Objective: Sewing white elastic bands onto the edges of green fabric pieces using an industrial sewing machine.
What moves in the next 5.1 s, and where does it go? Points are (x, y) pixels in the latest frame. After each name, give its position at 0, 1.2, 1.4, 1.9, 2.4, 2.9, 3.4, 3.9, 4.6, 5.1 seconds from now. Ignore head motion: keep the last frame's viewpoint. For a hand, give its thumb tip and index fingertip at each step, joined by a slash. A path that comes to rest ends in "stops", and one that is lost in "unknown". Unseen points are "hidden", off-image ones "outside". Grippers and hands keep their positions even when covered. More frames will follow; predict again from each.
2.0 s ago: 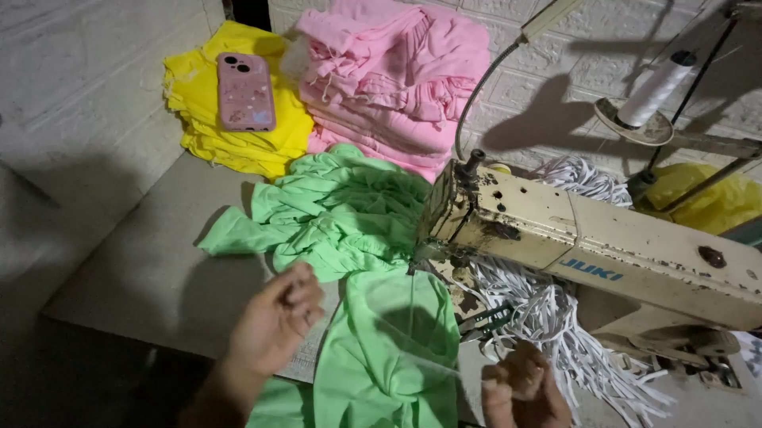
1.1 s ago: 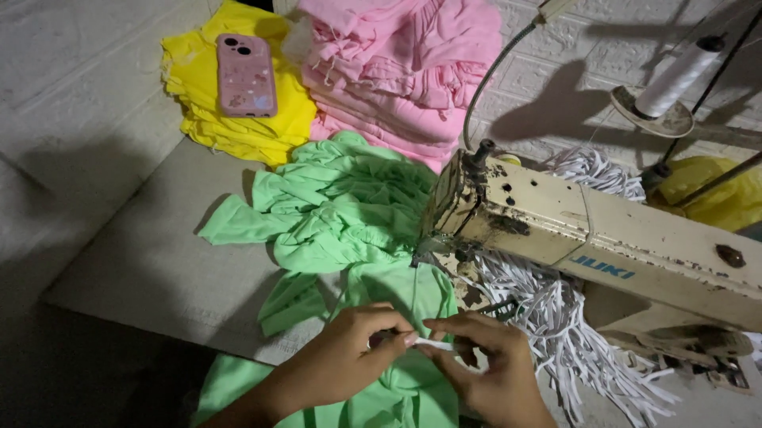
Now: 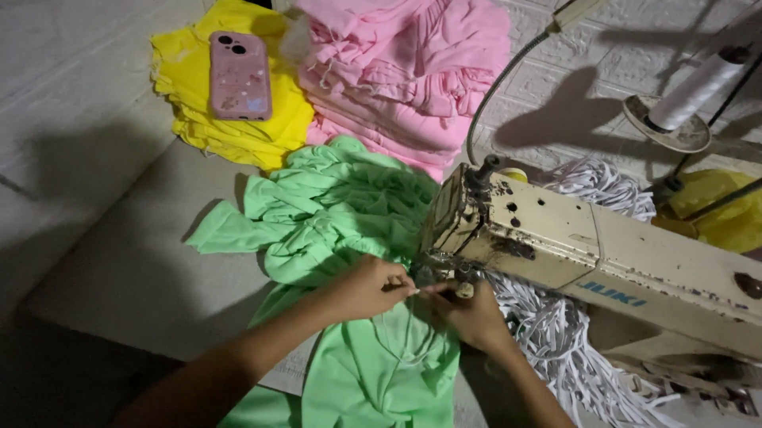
green fabric piece: (381, 363) (381, 363) (381, 363) (384, 362) (382, 362) (381, 354) (382, 352) (386, 371) (397, 380) (398, 379)
white elastic band: (417, 311) (407, 357) (406, 356) (404, 347) (400, 346) (391, 313) (394, 310) (410, 309) (433, 308) (432, 317)
left hand: (413, 291)/(412, 292) (409, 306)/(408, 313) (409, 305)/(408, 304) (405, 303)/(407, 301) (398, 304)/(409, 300) (391, 276)/(400, 280) (380, 268)/(405, 276) (432, 314)/(423, 282) (451, 338)/(424, 276) (449, 350)/(422, 286)
right hand: (427, 294)/(423, 293) (418, 310)/(417, 313) (418, 307)/(420, 315) (418, 312)/(415, 306) (422, 309)/(411, 297) (429, 311)/(424, 298) (424, 308)/(430, 300) (474, 320)/(466, 302) (587, 401)/(624, 373) (590, 395)/(661, 373)

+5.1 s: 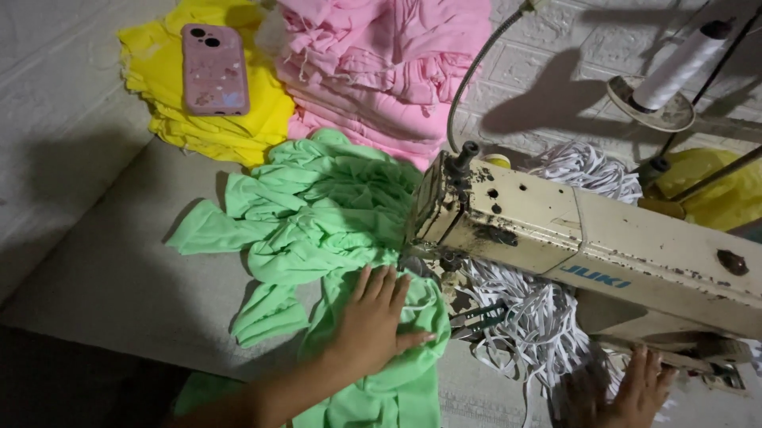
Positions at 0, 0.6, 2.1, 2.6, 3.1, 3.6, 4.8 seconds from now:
green fabric piece: (381, 369) (358, 342) (340, 326) (334, 340) (319, 333) (269, 292) (290, 310)
white elastic band: (417, 306) (404, 292) (372, 282) (370, 279) hidden hidden hidden
dark green thread snips: (477, 319) (477, 319) (413, 276) (411, 278) (454, 291) stops
left hand: (433, 338)/(406, 276) (399, 335)/(412, 273) (403, 229)/(400, 226) (397, 224)/(390, 235) (307, 407)/(294, 340) (367, 316)/(387, 287) outside/(362, 408)
right hand: (575, 376)/(643, 351) (584, 379)/(643, 352) (427, 307)/(423, 271) (420, 317)/(418, 280) (369, 338)/(373, 318) outside/(319, 389) outside/(412, 376)

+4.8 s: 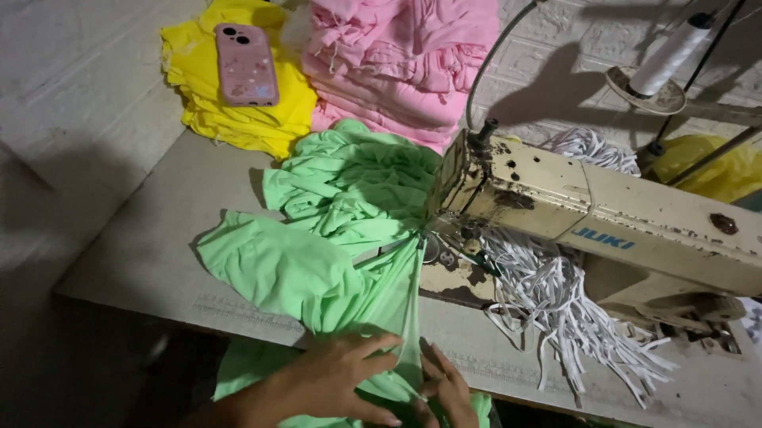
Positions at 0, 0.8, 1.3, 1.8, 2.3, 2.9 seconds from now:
green fabric piece: (321, 283) (314, 254) (327, 234) (325, 216) (352, 237) (358, 297)
pile of green fabric pieces: (355, 178) (355, 178) (355, 178) (355, 178) (348, 162) (269, 229)
left hand: (393, 420)/(396, 363) (376, 398)/(369, 346) (370, 354)/(417, 320) (394, 311)/(415, 267) (414, 212)/(405, 147) (320, 252)/(289, 207)
right hand: (427, 396)/(432, 348) (390, 393)/(390, 367) (399, 367)/(401, 349) (400, 324)/(402, 307) (405, 320)/(409, 303) (410, 320)/(415, 304)

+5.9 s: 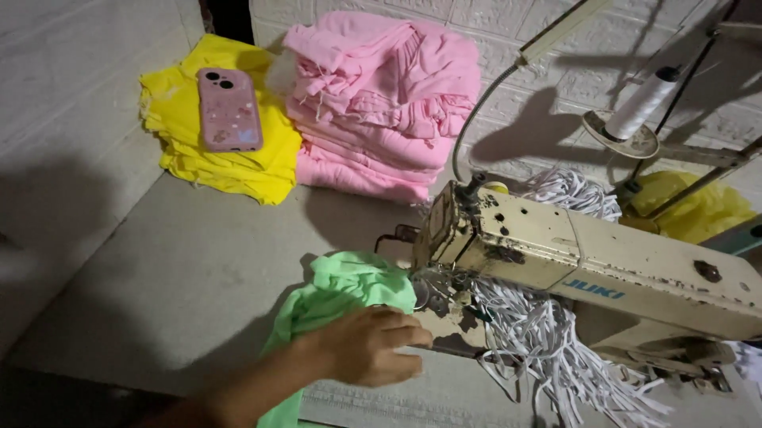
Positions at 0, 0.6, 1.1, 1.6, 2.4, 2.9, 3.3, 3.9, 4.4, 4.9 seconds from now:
white sewing thread: hidden (433, 272) (425, 345) (426, 313) (419, 316) (440, 279) (431, 281) (419, 283) (408, 312) (426, 275)
left hand: (420, 371)/(409, 362) (433, 272)/(417, 261) (418, 373)/(405, 373) (418, 249)/(425, 252) (409, 274)/(448, 290) (386, 280)/(410, 267) (384, 304)/(373, 314) (352, 305)/(369, 321) (358, 349)/(390, 338) (430, 281)/(417, 262)

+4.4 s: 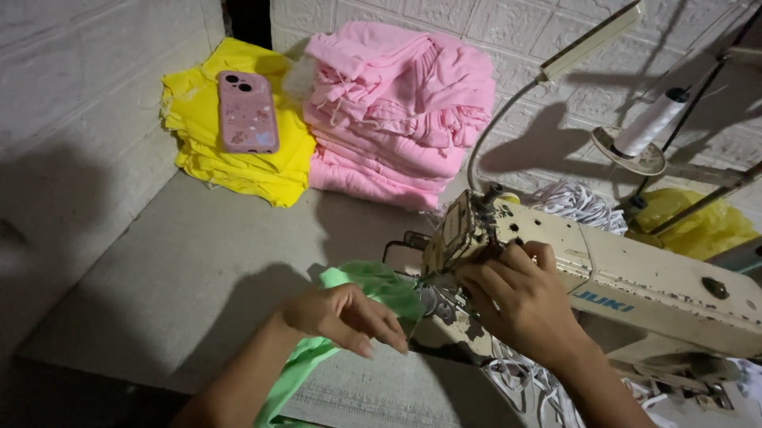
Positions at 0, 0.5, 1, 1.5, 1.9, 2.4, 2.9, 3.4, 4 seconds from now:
white sewing thread: (418, 319) (435, 282) (432, 280) (449, 284) (454, 291) (443, 292) (452, 301) (431, 367) (441, 346)
left hand: (368, 354)/(399, 344) (439, 289)/(425, 269) (407, 291)/(402, 292) (431, 322)/(434, 311) (435, 321)/(430, 318) (406, 327)/(383, 331) (428, 330)/(435, 317) outside outside/(422, 417)
right hand: (458, 281)/(459, 274) (470, 275)/(460, 272) (471, 297)/(456, 274) (468, 302)/(457, 272) (470, 310)/(465, 277) (486, 321)/(459, 283) (469, 322)/(464, 296) (434, 365)/(429, 364) (471, 346)/(470, 320)

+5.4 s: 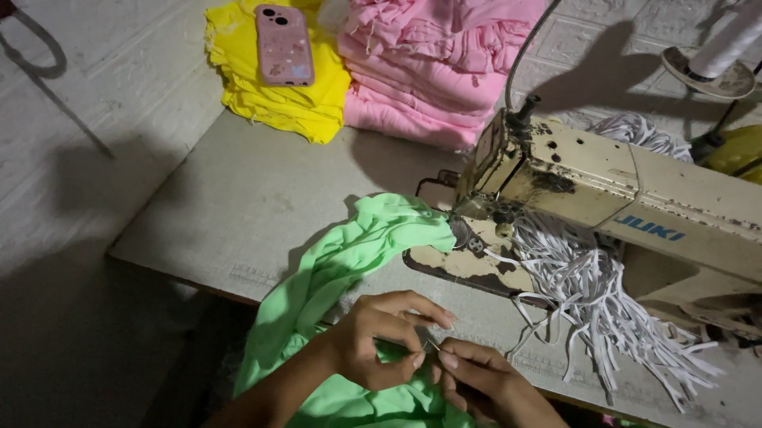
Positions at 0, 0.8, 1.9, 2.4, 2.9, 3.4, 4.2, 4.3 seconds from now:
dark green thread snips: (458, 371) (551, 295) (551, 295) (551, 295) hidden hidden hidden hidden
white sewing thread: (429, 339) (463, 317) (477, 296) (456, 238) (445, 230) stops
left hand: (422, 356)/(422, 363) (441, 349)/(428, 357) (473, 288)/(475, 287) (451, 235)/(443, 241) (444, 220)/(435, 229) (443, 215)/(420, 227) (439, 217)/(434, 227) (439, 218)/(436, 228)
right hand: (438, 350)/(443, 382) (477, 308)/(471, 310) (478, 306)/(474, 302) (462, 244)/(457, 242) (487, 246)/(469, 235) (496, 239)/(467, 247) (493, 242)/(464, 253) (488, 244)/(472, 245)

